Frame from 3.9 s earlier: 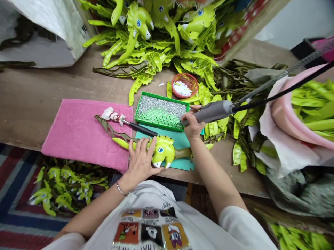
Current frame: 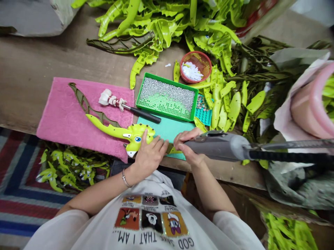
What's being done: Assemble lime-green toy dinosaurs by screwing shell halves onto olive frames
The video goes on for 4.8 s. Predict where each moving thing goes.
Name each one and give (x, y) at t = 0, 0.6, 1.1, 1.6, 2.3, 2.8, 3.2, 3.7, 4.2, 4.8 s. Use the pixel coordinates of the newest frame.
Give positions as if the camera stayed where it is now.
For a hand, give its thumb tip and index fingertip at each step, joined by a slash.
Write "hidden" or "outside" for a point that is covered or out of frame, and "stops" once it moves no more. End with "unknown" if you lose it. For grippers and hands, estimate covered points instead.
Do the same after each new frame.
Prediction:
grey electric screwdriver: (218, 146) (239, 100) (229, 96) hidden (218, 164) (234, 100) (229, 98) (310, 156) (271, 169) (259, 134)
left hand: (165, 150)/(168, 142) (166, 150)/(168, 140) (169, 152)/(168, 137) (171, 152)/(166, 136) (166, 148)/(166, 136) (171, 151)/(166, 135) (171, 151)/(166, 135) (170, 152)/(186, 145) stops
right hand: (178, 147)/(183, 142) (203, 99)/(208, 98) (199, 96)/(205, 97) (204, 153)/(213, 142) (178, 158)/(183, 155) (200, 100)/(206, 97) (197, 98)/(203, 96) (225, 134)/(220, 135) (209, 148)/(217, 147) (204, 129)/(213, 117)

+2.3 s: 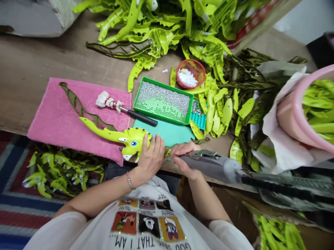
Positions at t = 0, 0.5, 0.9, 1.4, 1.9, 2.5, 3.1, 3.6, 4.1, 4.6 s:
lime-green dinosaur toy with olive limbs: (136, 141) (134, 142) (133, 142) (135, 142) (135, 141) (136, 141) (134, 150) (75, 177) (87, 165) (89, 166)
grey electric screwdriver: (211, 165) (226, 107) (221, 105) (283, 157) (252, 170) (244, 134) (211, 102) (149, 85) stops
cloth-wrapped hammer with black handle: (124, 110) (124, 110) (124, 110) (124, 110) (124, 110) (124, 110) (124, 110) (124, 110) (122, 114) (94, 130)
left hand: (162, 151)/(163, 139) (167, 154)/(163, 138) (167, 154)/(162, 138) (166, 155)/(182, 148) (165, 154)/(182, 148) (163, 156)/(180, 148) (116, 145)/(127, 129) (63, 186)/(46, 173) (81, 179)/(69, 162) (83, 181)/(72, 164)
right hand: (174, 160)/(178, 158) (195, 104)/(201, 102) (193, 103)/(198, 101) (218, 138)/(214, 139) (204, 151)/(211, 150) (199, 132)/(207, 122) (180, 113)/(188, 103) (140, 140)/(136, 135) (134, 120)/(129, 114) (111, 142)/(100, 127)

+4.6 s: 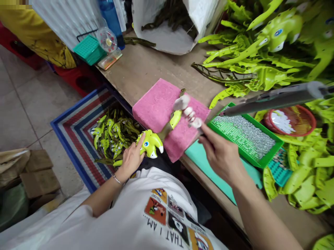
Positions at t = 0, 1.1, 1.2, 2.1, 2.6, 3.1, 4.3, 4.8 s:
lime-green dinosaur toy with olive limbs: (150, 143) (150, 142) (149, 142) (168, 119) (197, 127) (199, 131) (196, 138) (213, 145)
cloth-wrapped hammer with black handle: (197, 124) (202, 128) (209, 116) (215, 129) stops
small white plastic horn: hidden hidden hidden hidden hidden (283, 108) (212, 154) (200, 158)
left hand: (141, 151)/(143, 135) (139, 151)/(142, 134) (139, 151)/(142, 134) (173, 133)/(170, 127) (207, 141)/(205, 138) (210, 147)/(203, 149) (208, 159)/(204, 158) unknown
right hand: (199, 138)/(196, 123) (202, 141)/(202, 127) (204, 133)/(205, 118) (266, 133)/(256, 130) (288, 115)/(282, 110) (281, 112)/(280, 112) (215, 156)/(219, 152) (204, 162)/(203, 164)

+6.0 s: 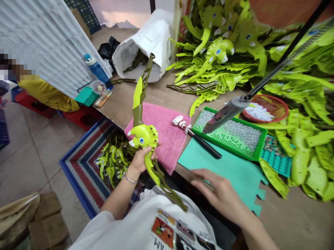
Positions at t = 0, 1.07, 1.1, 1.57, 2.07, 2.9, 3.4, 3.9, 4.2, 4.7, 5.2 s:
lime-green dinosaur toy with olive limbs: (144, 137) (150, 162) (150, 162) (150, 163) (142, 158) (116, 155) hidden hidden hidden hidden hidden
cloth-wrapped hammer with black handle: (194, 135) (165, 153) (164, 154) (163, 153) (217, 134) (171, 126) (177, 122) stops
left hand: (153, 147)/(158, 149) (141, 172)/(147, 155) (140, 172)/(147, 155) (139, 171)/(146, 154) (134, 166)/(138, 158) (123, 153)/(122, 151) unknown
right hand: (194, 179)/(190, 171) (177, 164)/(166, 154) (176, 163)/(166, 154) (175, 163)/(164, 153) (204, 150)/(204, 149) (176, 143)/(173, 137) (190, 160)/(186, 157) (201, 166)/(194, 161) (217, 176)/(209, 169) (307, 203)/(294, 192) (299, 165)/(288, 156)

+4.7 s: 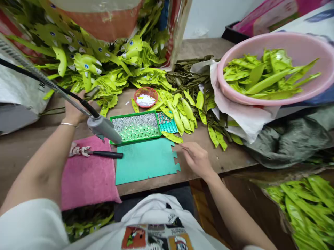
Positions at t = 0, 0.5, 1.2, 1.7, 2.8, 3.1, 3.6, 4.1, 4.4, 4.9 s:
lime-green shell half with olive frame: hidden (88, 176) (141, 167) (140, 166) (139, 169) (140, 170) (143, 168) stops
small flashing LED module: hidden hidden hidden hidden (155, 168) (153, 175) (155, 173) (150, 178) (147, 181) (157, 174)
left hand: (97, 100)/(79, 95) (70, 176)/(64, 165) (139, 177)/(135, 163) (137, 174)/(133, 162) (140, 178)/(134, 165) (140, 179)/(136, 168) (143, 176)/(147, 177) (142, 178)/(146, 177) (141, 176)/(147, 176) (144, 175)/(150, 175)
right hand: (184, 150)/(178, 148) (175, 127)/(170, 124) (158, 159)/(159, 155) (158, 151)/(158, 148) (158, 170)/(157, 165) (156, 171)/(156, 171) (159, 168)/(161, 168) (147, 182)/(145, 173) (148, 177)/(145, 168) (155, 175)/(151, 167)

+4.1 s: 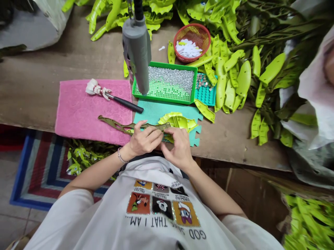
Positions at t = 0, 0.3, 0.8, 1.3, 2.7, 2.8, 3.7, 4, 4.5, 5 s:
small flashing LED module: (167, 139) (163, 141) (174, 138) (177, 136) (182, 145) (181, 145) (175, 140) (179, 141) (176, 139) (176, 140)
left hand: (159, 136)/(163, 137) (158, 135)/(164, 137) (161, 135)/(166, 137) (162, 135)/(167, 135) (163, 144)/(171, 142) (163, 145)/(171, 142) (164, 146)/(171, 143) (164, 145)/(172, 143) (164, 146)/(174, 141) (167, 146)/(174, 140)
right hand: (163, 141)/(163, 133) (164, 138)/(164, 128) (172, 139)/(171, 129) (175, 137)/(173, 132) (177, 143)/(177, 140) (178, 143)/(176, 140) (180, 143)/(180, 143) (179, 142)/(179, 142) (179, 139)/(183, 142) (180, 139)/(185, 144)

